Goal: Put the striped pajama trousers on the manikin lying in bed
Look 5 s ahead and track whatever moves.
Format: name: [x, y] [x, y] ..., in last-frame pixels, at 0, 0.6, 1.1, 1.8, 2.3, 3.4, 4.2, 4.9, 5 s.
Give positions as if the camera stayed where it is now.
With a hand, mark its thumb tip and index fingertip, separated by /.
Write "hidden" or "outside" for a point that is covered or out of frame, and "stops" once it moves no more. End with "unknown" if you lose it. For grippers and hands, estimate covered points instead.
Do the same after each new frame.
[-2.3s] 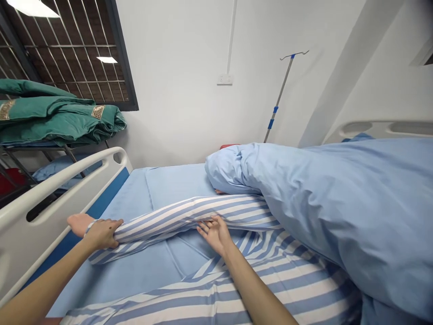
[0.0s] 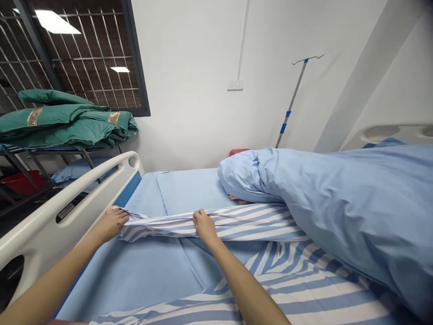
manikin leg: [216, 309] [216, 309] [214, 309] [222, 281] [250, 232] [223, 270] [245, 251] [256, 246] [253, 246]
striped pajama trousers: [264, 253] [265, 256] [281, 277] [290, 298] [260, 248] [262, 288] [259, 283] [258, 269] [257, 269]
left hand: [125, 221]/[127, 223] [154, 269]/[160, 243] outside/[134, 310] [103, 309]/[129, 273] [207, 300]/[202, 267] [105, 291]/[138, 252] outside/[172, 303] outside/[199, 310] outside/[188, 303]
right hand: [194, 218]/[192, 218] [205, 278]/[198, 268] unknown

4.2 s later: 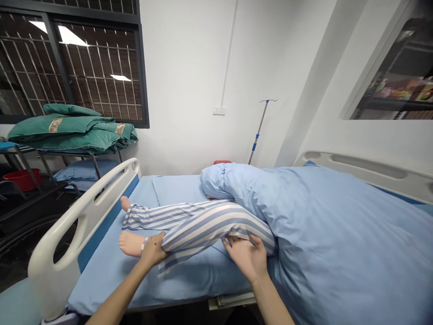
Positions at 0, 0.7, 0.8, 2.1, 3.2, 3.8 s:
manikin leg: [210, 223] [215, 219] [212, 219] [191, 237] [211, 226] [193, 234]
left hand: [164, 251]/[166, 239] [179, 252]/[180, 243] [172, 250]/[174, 239] [132, 234]/[143, 225] [173, 252]/[176, 240] [130, 247]/[140, 231]
right hand: [250, 234]/[242, 227] [255, 225]/[244, 217] [253, 227]/[242, 219] [220, 246]/[218, 244] [244, 231]/[242, 231] [218, 242]/[214, 239]

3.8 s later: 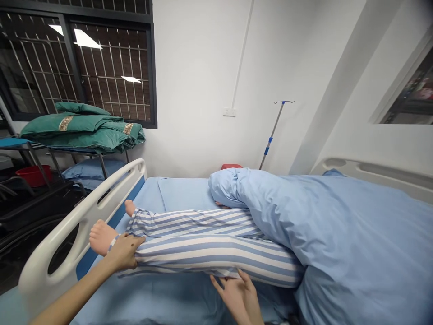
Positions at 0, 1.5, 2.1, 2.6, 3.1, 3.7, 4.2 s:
manikin leg: [191, 222] [191, 222] [191, 222] [191, 222] [190, 223] [197, 229] [195, 226]
manikin leg: [206, 255] [199, 270] [201, 270] [195, 272] [191, 268] [195, 270] [203, 265]
striped pajama trousers: [220, 241] [221, 249] [221, 247] [215, 248] stops
left hand: [132, 262]/[144, 243] [132, 269]/[140, 255] [132, 276]/[142, 259] stops

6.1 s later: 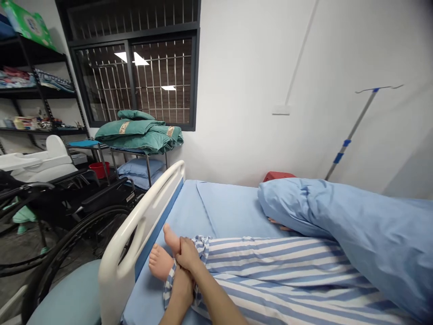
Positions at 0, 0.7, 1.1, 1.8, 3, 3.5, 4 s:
manikin leg: [267, 317] [261, 317] [263, 315] [258, 300] stops
right hand: [178, 254]/[178, 244] [183, 253]/[182, 242] [184, 254]/[183, 244] [189, 257]/[185, 245] [187, 249]/[182, 249] stops

